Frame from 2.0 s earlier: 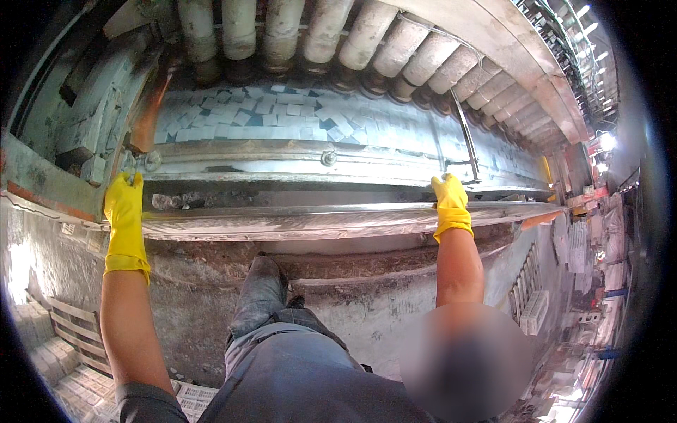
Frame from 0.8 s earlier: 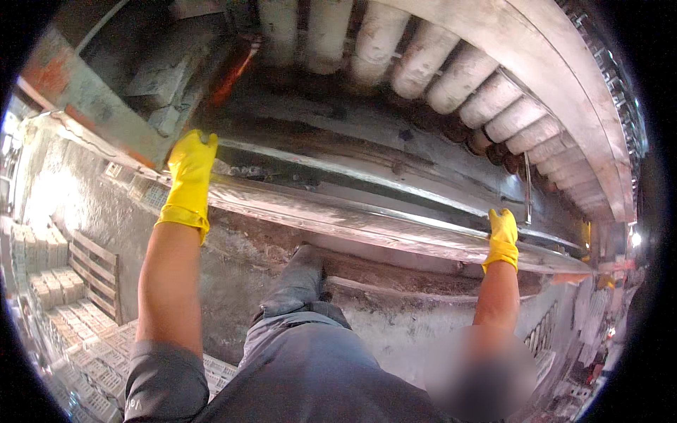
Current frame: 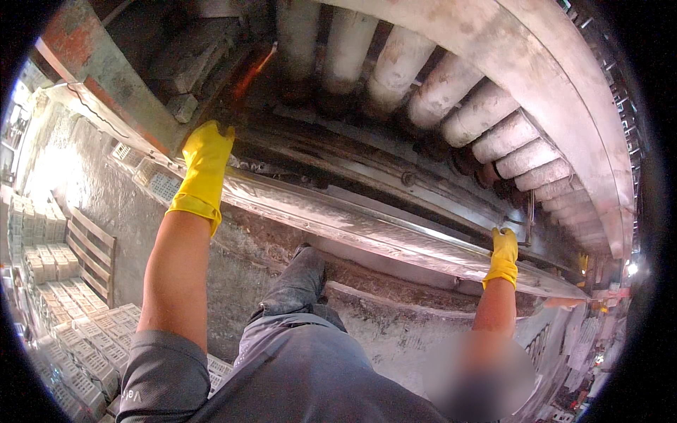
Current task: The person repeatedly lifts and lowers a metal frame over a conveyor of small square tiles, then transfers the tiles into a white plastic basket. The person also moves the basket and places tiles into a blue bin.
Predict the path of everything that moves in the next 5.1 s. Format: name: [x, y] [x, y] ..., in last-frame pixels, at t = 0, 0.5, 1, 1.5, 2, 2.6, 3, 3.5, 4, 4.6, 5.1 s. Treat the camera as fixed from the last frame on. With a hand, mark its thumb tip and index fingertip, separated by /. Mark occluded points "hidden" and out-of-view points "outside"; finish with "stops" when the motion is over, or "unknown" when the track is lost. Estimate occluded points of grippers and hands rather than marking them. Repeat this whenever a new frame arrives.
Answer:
left hand: [229, 127]/[212, 130] [227, 126]/[212, 129] [229, 127]/[212, 128] [228, 129]/[212, 129] [228, 130]/[211, 126] [227, 131]/[210, 129] [229, 131]/[212, 130] [227, 133]/[212, 128] [260, 129]/[251, 114] [290, 140]/[285, 122] [258, 141]/[260, 118]
right hand: [493, 226]/[500, 229] [492, 224]/[501, 226] [493, 226]/[502, 227] [492, 227]/[500, 230] [490, 227]/[498, 230] [491, 227]/[498, 230] [494, 229]/[502, 228] [493, 227]/[500, 231] [452, 216]/[453, 213] [451, 222]/[452, 218] [451, 221]/[452, 219]

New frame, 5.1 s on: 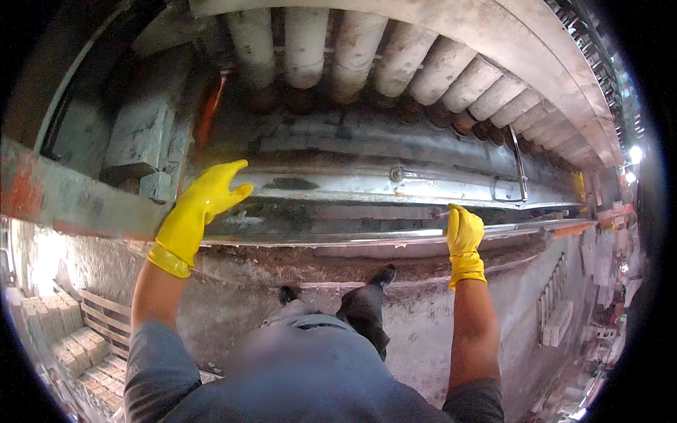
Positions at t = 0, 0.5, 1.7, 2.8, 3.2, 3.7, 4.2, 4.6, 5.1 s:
left hand: [247, 189]/[242, 164] [232, 181]/[220, 165] [216, 161]/[209, 149] [231, 187]/[220, 170] [234, 189]/[223, 172] stops
right hand: [452, 210]/[451, 206] [449, 189]/[451, 195] [445, 164]/[454, 166] [454, 187]/[460, 191] stops

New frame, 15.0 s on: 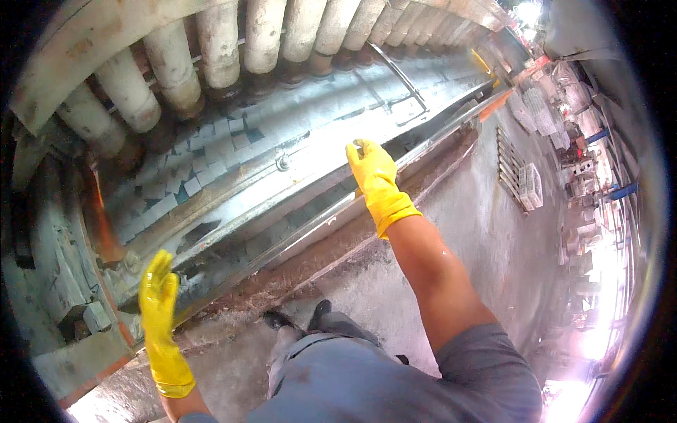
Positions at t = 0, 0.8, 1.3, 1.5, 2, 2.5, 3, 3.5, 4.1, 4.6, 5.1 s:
left hand: [180, 279]/[167, 255] [338, 213]/[322, 200] [334, 207]/[306, 194] [331, 208]/[305, 190] [328, 204]/[312, 174] [394, 162]/[393, 136] [435, 141]/[437, 120] [472, 117]/[477, 100] [470, 107]/[464, 101] [482, 104]/[469, 95] [443, 89]/[432, 82]
right hand: [348, 147]/[358, 141] [340, 145]/[346, 139] [386, 241]/[381, 224] [446, 300]/[442, 282] [434, 294]/[436, 286] [453, 282]/[452, 282] [469, 240]/[465, 241] [473, 263]/[469, 268] [514, 167]/[510, 169] [498, 90]/[498, 84] [492, 88]/[490, 85]

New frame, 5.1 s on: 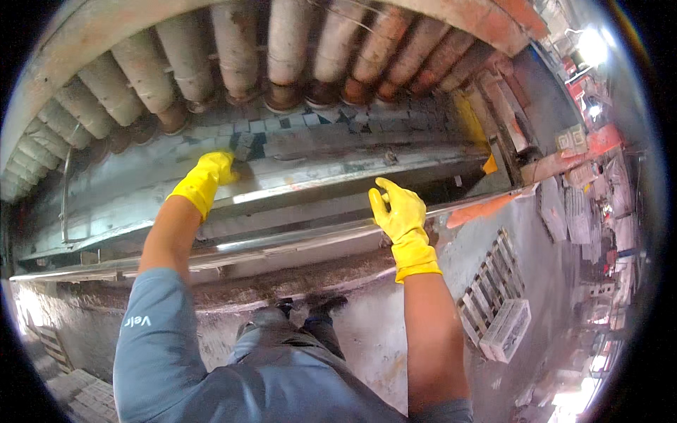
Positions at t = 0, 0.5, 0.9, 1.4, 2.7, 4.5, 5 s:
small square gray tile: hidden [247, 141] [247, 141] [244, 142] [261, 146] hidden hidden
left hand: [238, 178]/[231, 159] [264, 165]/[258, 157] [253, 149]/[238, 145] [248, 145]/[242, 142] [256, 157]/[259, 149] [302, 243]/[308, 211] [270, 162]/[263, 139]

